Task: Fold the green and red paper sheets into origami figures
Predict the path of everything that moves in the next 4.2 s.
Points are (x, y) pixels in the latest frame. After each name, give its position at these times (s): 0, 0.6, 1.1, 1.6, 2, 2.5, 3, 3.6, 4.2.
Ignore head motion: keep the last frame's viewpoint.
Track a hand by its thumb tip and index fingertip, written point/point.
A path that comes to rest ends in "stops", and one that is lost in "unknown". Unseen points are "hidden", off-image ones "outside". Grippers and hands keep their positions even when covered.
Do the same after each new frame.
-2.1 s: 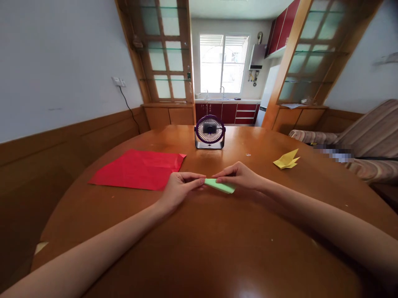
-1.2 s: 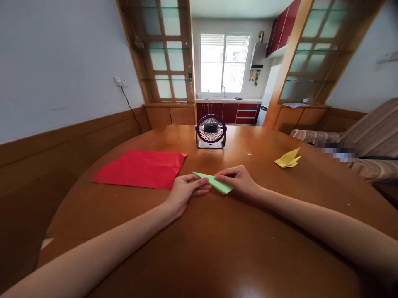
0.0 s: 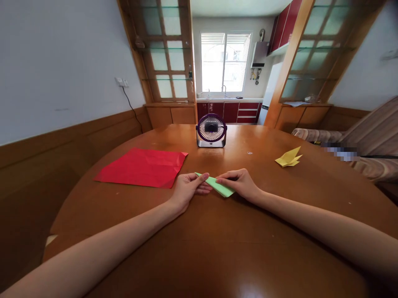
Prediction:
green folded paper: (218, 186) (218, 186) (216, 185) (215, 181) (214, 180) (214, 178) (216, 184) (217, 187) (217, 191)
left hand: (210, 173)/(209, 181) (214, 177)/(210, 182) (217, 179)/(214, 187) (220, 184)/(216, 190) (222, 185)/(218, 191) (226, 191)/(220, 195) (209, 180)/(208, 168) (210, 183)/(207, 180) (209, 185)/(208, 188)

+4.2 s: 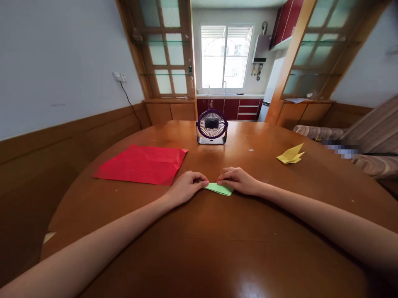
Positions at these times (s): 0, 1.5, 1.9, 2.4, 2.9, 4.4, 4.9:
green folded paper: (218, 189) (211, 187) (210, 188) (211, 188) (214, 189) (216, 188) (220, 188)
left hand: (209, 183)/(209, 185) (199, 189)/(205, 187) (203, 190)/(209, 182) (215, 217)/(213, 182) (216, 221)/(215, 186) (207, 192)/(212, 194) (202, 189)/(205, 193)
right hand: (218, 183)/(216, 186) (227, 195)/(212, 192) (230, 194)/(210, 193) (229, 194)/(211, 192) (229, 194)/(213, 192) (235, 195)/(219, 195) (243, 196)/(226, 196)

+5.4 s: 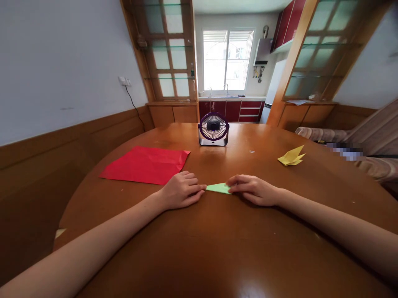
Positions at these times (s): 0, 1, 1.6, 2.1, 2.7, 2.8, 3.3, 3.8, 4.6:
green folded paper: (221, 188) (223, 187) (223, 200) (225, 196) (225, 196) (226, 195) (226, 194) (228, 193) (266, 164)
left hand: (203, 191)/(206, 190) (205, 188)/(207, 188) (208, 191)/(208, 191) (209, 186)/(208, 189) (213, 188)/(214, 191) (214, 189)/(215, 193) (210, 188)/(210, 191) (207, 185)/(212, 185) (208, 189)/(214, 189)
right hand: (241, 194)/(227, 193) (231, 193)/(221, 179) (237, 188)/(225, 186) (227, 191)/(232, 196) (225, 193)/(226, 194) (226, 191)/(225, 195) (226, 189)/(222, 188) (231, 187)/(226, 189) (270, 161)/(269, 160)

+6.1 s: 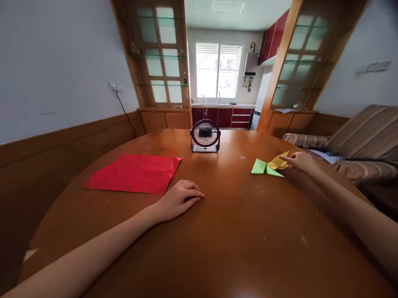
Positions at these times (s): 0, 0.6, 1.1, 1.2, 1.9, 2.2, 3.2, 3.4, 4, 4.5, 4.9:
red paper sheet: (137, 173) (137, 173) (137, 173) (137, 173) (137, 174) (157, 181) (190, 192) (193, 192) (193, 190) (200, 198) (204, 198)
left hand: (200, 198)/(206, 199) (200, 198)/(206, 199) (200, 198)/(205, 199) (198, 194)/(204, 195) (173, 180)/(178, 181) (192, 190)/(200, 188) (179, 172)/(169, 164) (183, 174)/(168, 165) (207, 190)/(201, 173) (200, 186)/(200, 171) (195, 184)/(202, 177)

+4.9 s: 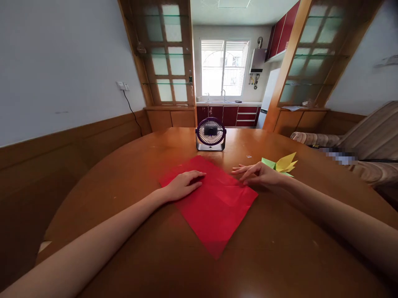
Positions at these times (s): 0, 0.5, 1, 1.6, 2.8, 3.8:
red paper sheet: (210, 197) (209, 188) (210, 180) (212, 169) (217, 180) (218, 184)
left hand: (201, 183)/(207, 176) (205, 186)/(209, 179) (197, 220)/(213, 178) (202, 168)/(206, 168) (214, 192)/(218, 181) (222, 188)/(219, 173)
right hand: (245, 184)/(238, 181) (241, 191)/(232, 183) (241, 174)/(241, 177) (260, 154)/(238, 156) (236, 175)/(227, 165) (223, 179)/(216, 170)

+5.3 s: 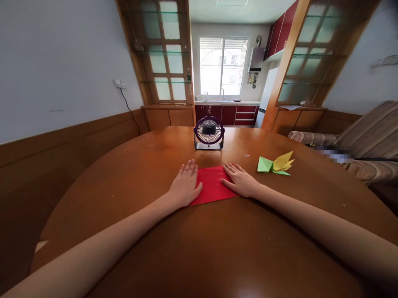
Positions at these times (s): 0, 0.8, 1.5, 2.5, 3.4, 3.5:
left hand: (204, 183)/(197, 167) (222, 194)/(208, 173) (214, 190)/(200, 170) (214, 190)/(210, 175) (210, 192)/(211, 181) (215, 203)/(218, 192)
right hand: (220, 180)/(224, 166) (214, 184)/(214, 172) (217, 185)/(218, 168) (217, 188)/(212, 173) (223, 198)/(221, 178) (222, 198)/(221, 178)

